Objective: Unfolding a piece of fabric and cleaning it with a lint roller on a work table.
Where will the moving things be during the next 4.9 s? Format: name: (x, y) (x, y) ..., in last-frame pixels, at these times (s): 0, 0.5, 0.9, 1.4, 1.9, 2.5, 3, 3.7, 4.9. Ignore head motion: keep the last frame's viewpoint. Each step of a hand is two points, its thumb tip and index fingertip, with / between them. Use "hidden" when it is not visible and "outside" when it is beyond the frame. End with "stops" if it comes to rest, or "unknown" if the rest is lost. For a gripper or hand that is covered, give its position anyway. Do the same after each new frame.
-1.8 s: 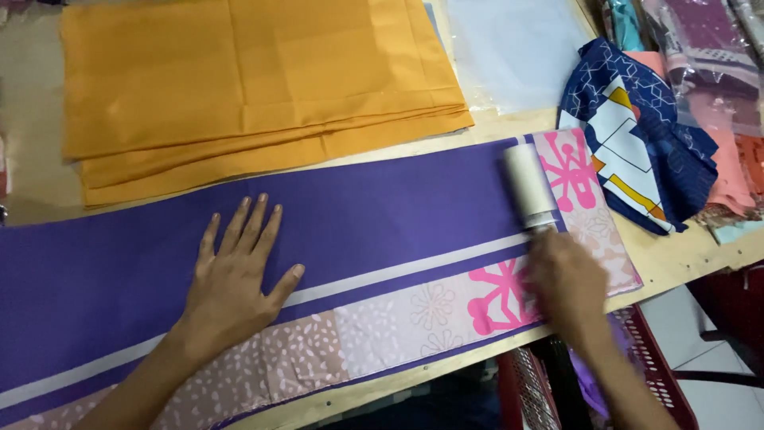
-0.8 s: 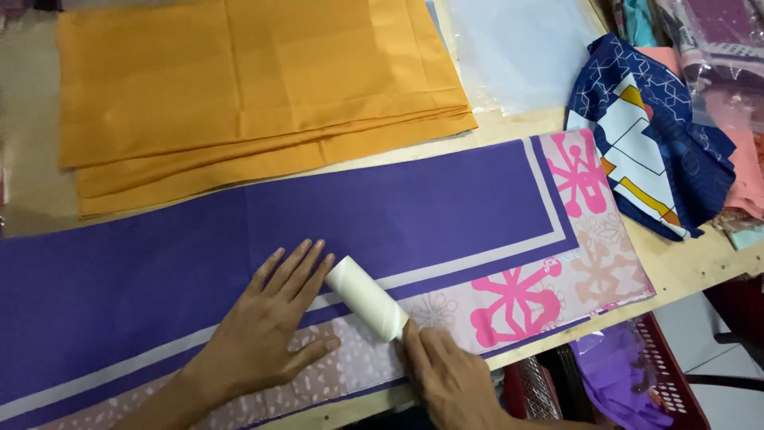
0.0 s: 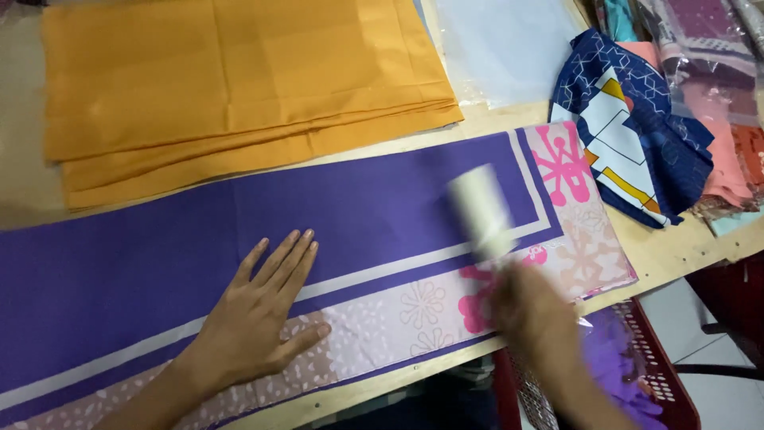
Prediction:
white lint roller: (482, 210) (524, 208) (485, 242) (580, 233) (424, 309) (631, 228) (408, 253) (430, 220) (419, 208)
left hand: (332, 326)/(318, 245) (335, 336)/(318, 242) (336, 340)/(324, 246) (337, 343)/(332, 251) (337, 341)/(332, 251) (335, 339)/(329, 251) (302, 284)/(288, 218) (284, 262)/(261, 202) (292, 270)/(256, 198)
right hand: (497, 290)/(503, 292) (531, 268)/(537, 265) (509, 325)/(516, 318) (582, 290)/(590, 290) (462, 371)/(468, 339) (618, 277)/(626, 289) (446, 306)/(447, 280) (473, 280)/(471, 260) (453, 265)/(455, 250)

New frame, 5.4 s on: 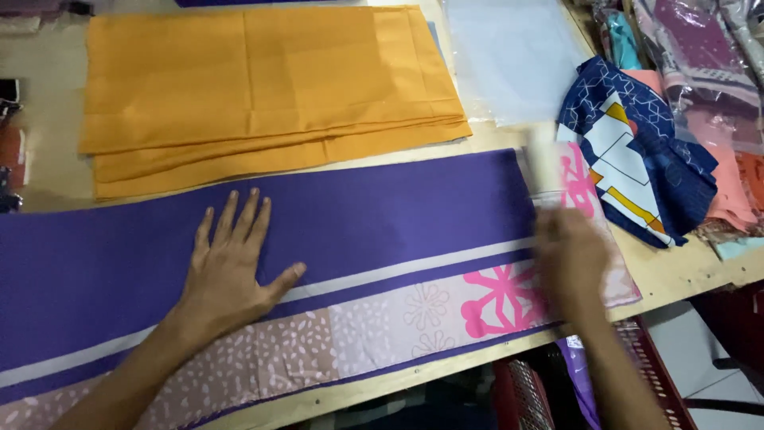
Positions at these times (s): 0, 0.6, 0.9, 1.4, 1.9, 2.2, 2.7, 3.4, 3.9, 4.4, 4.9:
white lint roller: (544, 161) (401, 181) (573, 163) (336, 257) (510, 178) (548, 172) (436, 233) (397, 305) (597, 228) (394, 319) (601, 244)
left hand: (301, 265)/(267, 198) (268, 238)/(261, 195) (269, 238)/(258, 193) (305, 278)/(295, 203) (316, 282)/(304, 218) (309, 268)/(298, 213) (284, 246)/(272, 199) (304, 267)/(302, 216) (309, 277)/(309, 222) (328, 299)/(328, 234) (326, 300)/(328, 236)
right hand: (540, 215)/(544, 231) (421, 238)/(423, 233) (568, 206)/(574, 217) (387, 316)/(384, 292) (515, 228)/(522, 237) (547, 222)/(557, 244) (465, 303)/(464, 276) (440, 360)/(449, 325) (592, 281)/(603, 275) (440, 368)/(445, 341) (594, 299)/(609, 292)

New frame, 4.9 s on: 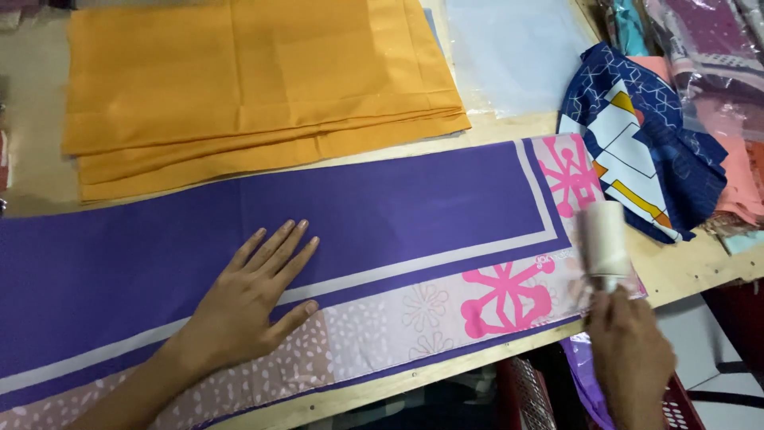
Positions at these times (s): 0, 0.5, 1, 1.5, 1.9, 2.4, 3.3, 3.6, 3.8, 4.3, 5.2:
white lint roller: (604, 240) (425, 316) (605, 247) (523, 256) (587, 240) (402, 287) (435, 242) (429, 230) (540, 183) (380, 249) (377, 269)
left hand: (318, 304)/(319, 238) (334, 333)/(336, 251) (336, 342)/(335, 255) (336, 341)/(335, 255) (336, 339)/(334, 256) (335, 341)/(326, 253) (324, 308)/(314, 236) (304, 275)/(288, 214) (305, 276)/(288, 215) (281, 258)/(268, 204) (286, 259)/(270, 203)
right hand: (596, 297)/(611, 289) (464, 366)/(472, 342) (592, 311)/(608, 298) (532, 329)/(544, 298) (577, 308)/(596, 285) (434, 346)/(441, 317) (466, 313)/(473, 278) (461, 298)/(463, 268) (541, 242)/(551, 232) (426, 305)/(425, 275) (431, 314)/(426, 287)

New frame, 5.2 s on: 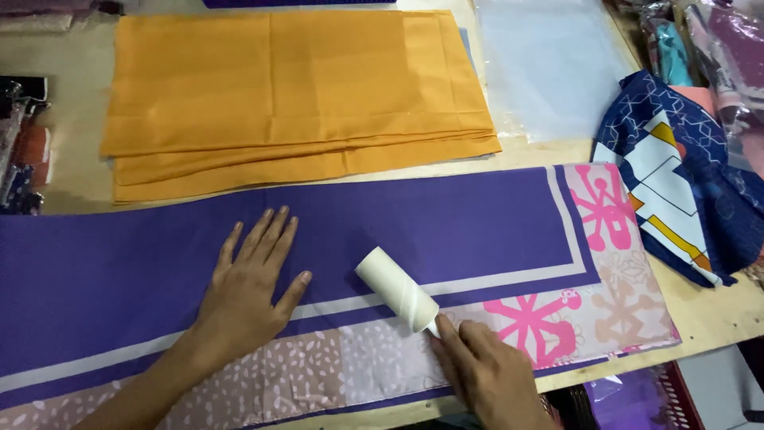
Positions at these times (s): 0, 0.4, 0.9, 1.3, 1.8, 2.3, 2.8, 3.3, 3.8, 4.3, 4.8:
white lint roller: (398, 290) (604, 195) (387, 312) (582, 191) (385, 315) (580, 200) (388, 304) (598, 207) (452, 245) (539, 211) (529, 215)
right hand: (450, 342)/(447, 313) (597, 247)/(607, 245) (447, 357)/(439, 324) (587, 241)/(590, 246) (450, 364)/(441, 337) (578, 254)/(592, 245) (434, 364)/(435, 334) (591, 262)/(600, 266) (495, 320)/(486, 293) (543, 281)/(551, 286) (536, 288)/(539, 286)

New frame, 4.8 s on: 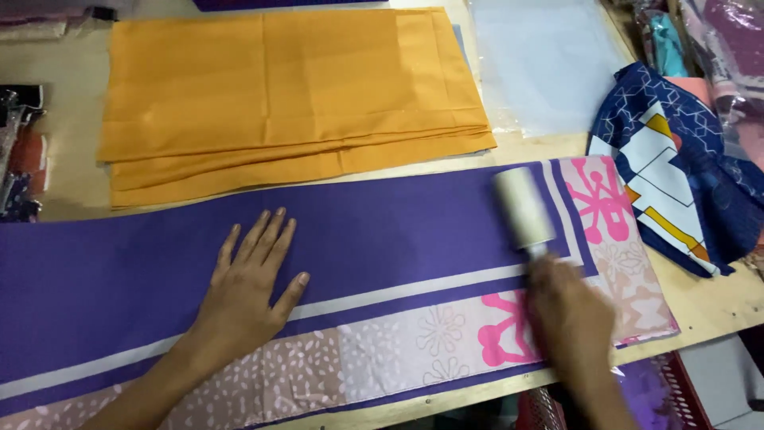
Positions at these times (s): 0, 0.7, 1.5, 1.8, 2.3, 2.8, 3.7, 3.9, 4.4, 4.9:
white lint roller: (524, 209) (381, 306) (431, 258) (381, 298) (572, 209) (419, 263) (386, 296) (519, 209) (391, 296) (563, 206)
left hand: (306, 276)/(295, 219) (336, 359)/(340, 269) (307, 284)/(309, 232) (298, 278)/(301, 226) (300, 277)/(301, 226) (301, 278)/(301, 226) (301, 279)/(302, 227) (303, 279)/(302, 227) (354, 177)/(353, 123) (343, 135)/(334, 143)
right hand: (532, 281)/(535, 279) (420, 364)/(424, 336) (464, 339)/(468, 312) (433, 358)/(429, 325) (568, 273)/(581, 262) (460, 328)/(465, 308) (435, 358)/(435, 324) (529, 275)/(528, 277) (448, 343)/(444, 311) (560, 270)/(570, 261)

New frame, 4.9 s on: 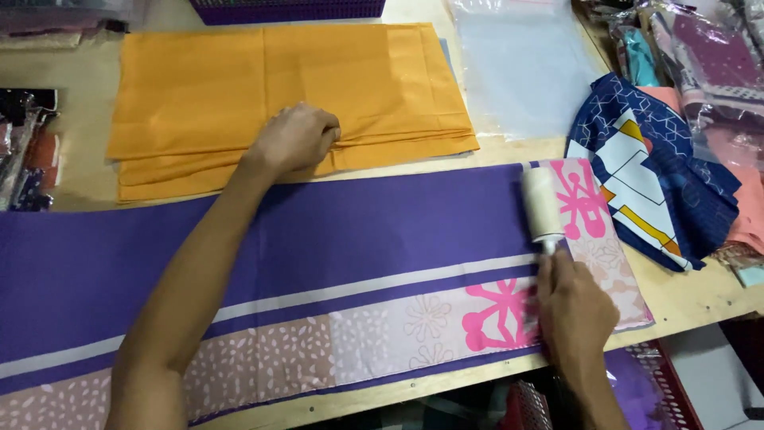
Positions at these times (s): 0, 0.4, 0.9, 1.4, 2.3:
white lint roller: (542, 204) (400, 265) (504, 206) (526, 201) (580, 198)
left hand: (337, 137)/(330, 145) (339, 152)/(333, 154) (338, 130)/(325, 144) (331, 102)/(325, 105) (356, 149)/(359, 140)
right hand: (539, 264)/(550, 256) (442, 323)/(443, 291) (510, 274)/(517, 276) (528, 256)/(536, 263) (571, 248)/(583, 255)

